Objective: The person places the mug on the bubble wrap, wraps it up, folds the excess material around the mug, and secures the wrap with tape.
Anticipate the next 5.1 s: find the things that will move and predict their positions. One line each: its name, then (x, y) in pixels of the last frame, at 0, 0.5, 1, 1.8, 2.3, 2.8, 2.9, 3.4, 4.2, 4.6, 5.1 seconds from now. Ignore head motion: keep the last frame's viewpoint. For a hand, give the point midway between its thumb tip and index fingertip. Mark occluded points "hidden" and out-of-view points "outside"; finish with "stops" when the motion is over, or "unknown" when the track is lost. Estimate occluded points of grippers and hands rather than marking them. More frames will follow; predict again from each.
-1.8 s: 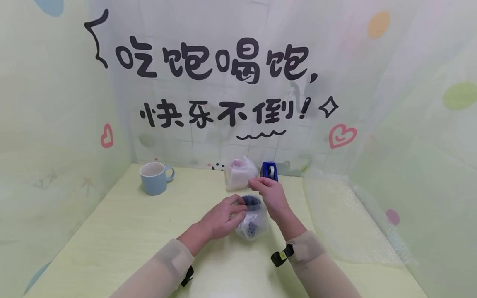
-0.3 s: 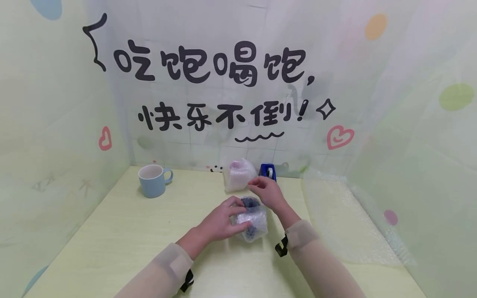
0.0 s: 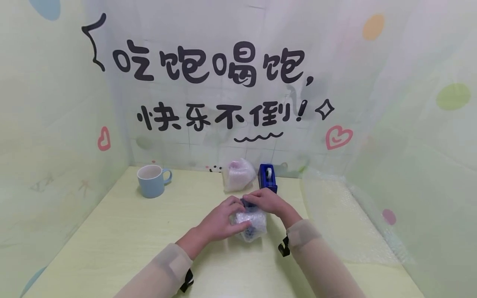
dark mug wrapped in bubble wrap: (251, 221) (251, 220) (249, 221) (245, 217) (239, 216) (236, 214) (230, 213) (200, 189) (208, 173) stops
left hand: (241, 218) (243, 216) (241, 205) (233, 200) (223, 208) (216, 215) (211, 214) (182, 191) (190, 179) (197, 189) (203, 213)
right hand: (237, 200) (238, 199) (255, 203) (251, 220) (243, 217) (241, 219) (236, 216) (208, 195) (211, 186) (234, 195) (307, 207)

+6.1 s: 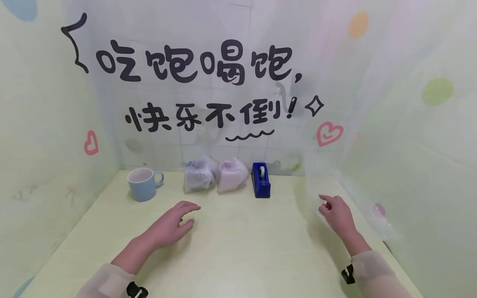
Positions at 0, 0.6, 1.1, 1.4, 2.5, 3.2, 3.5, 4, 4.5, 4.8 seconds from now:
light blue mug: (142, 184) (142, 184) (142, 184) (142, 184) (142, 184) (142, 184) (142, 184) (142, 184) (160, 174) (200, 181)
clear bubble wrap sheet: (343, 195) (289, 178) (240, 216) (231, 232) (234, 239) stops
left hand: (191, 214) (177, 194) (184, 192) (196, 228) (178, 197) (132, 176) (134, 178) (134, 179) (152, 170) (192, 179)
right hand: (314, 202) (280, 205) (253, 238) (248, 248) (260, 235) unknown

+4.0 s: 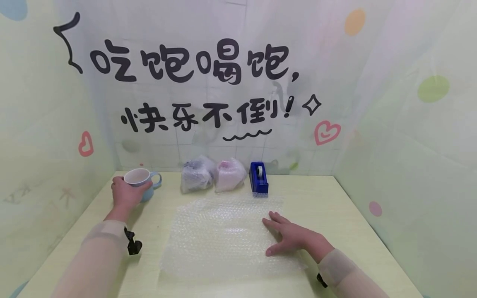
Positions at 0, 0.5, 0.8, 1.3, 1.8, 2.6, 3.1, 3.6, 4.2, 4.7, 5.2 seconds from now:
light blue mug: (139, 185) (156, 175) (197, 182) (235, 213) (236, 216) stops
left hand: (131, 180) (149, 171) (189, 179) (228, 208) (231, 211) (232, 213) (231, 213) (232, 213) (227, 210) (177, 206) (213, 200)

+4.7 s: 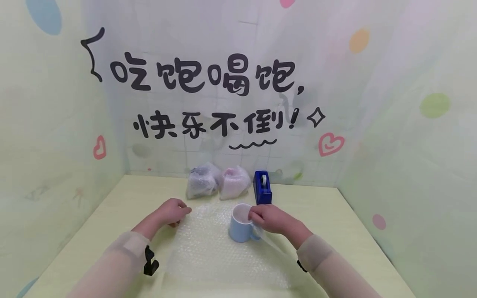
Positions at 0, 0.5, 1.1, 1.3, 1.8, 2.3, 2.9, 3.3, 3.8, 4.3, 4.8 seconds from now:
clear bubble wrap sheet: (229, 248) (238, 252) (245, 255) (244, 254) (253, 252) (252, 252) (253, 252) (254, 247) (250, 236) (245, 227) (242, 227)
left hand: (183, 210) (219, 205) (228, 218) (229, 219) (232, 225) (230, 225) (228, 226) (228, 226) (228, 226) (225, 225) (228, 214)
right hand: (245, 217) (245, 217) (244, 217) (244, 218) (241, 218) (241, 218) (241, 218) (247, 284) (234, 256) (229, 212) (242, 209)

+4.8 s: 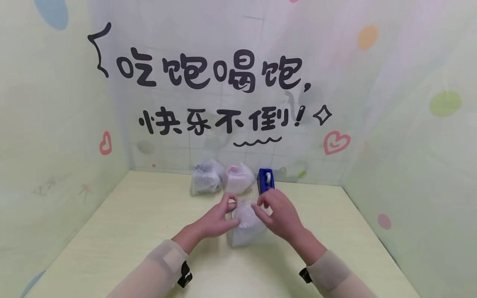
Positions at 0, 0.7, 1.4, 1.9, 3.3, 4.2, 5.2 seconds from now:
clear bubble wrap sheet: (247, 225) (246, 227) (247, 227) (247, 237) (247, 230) (246, 225) (247, 226)
left hand: (233, 212) (234, 221) (235, 227) (232, 213) (237, 215) (237, 214) (237, 220)
right hand: (247, 207) (243, 231) (250, 216) (249, 223) (243, 237) (246, 213) (242, 226)

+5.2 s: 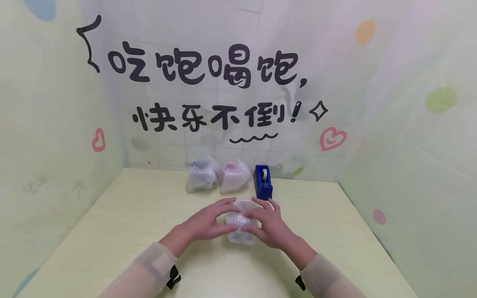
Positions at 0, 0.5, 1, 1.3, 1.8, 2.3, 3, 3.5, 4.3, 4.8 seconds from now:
strip of clear tape: hidden hidden hidden hidden hidden hidden hidden (264, 182) (265, 187) (265, 201)
right hand: (238, 223) (238, 224) (239, 223) (250, 199) (262, 183) (261, 186) (258, 180) (258, 185) (262, 198) (256, 224)

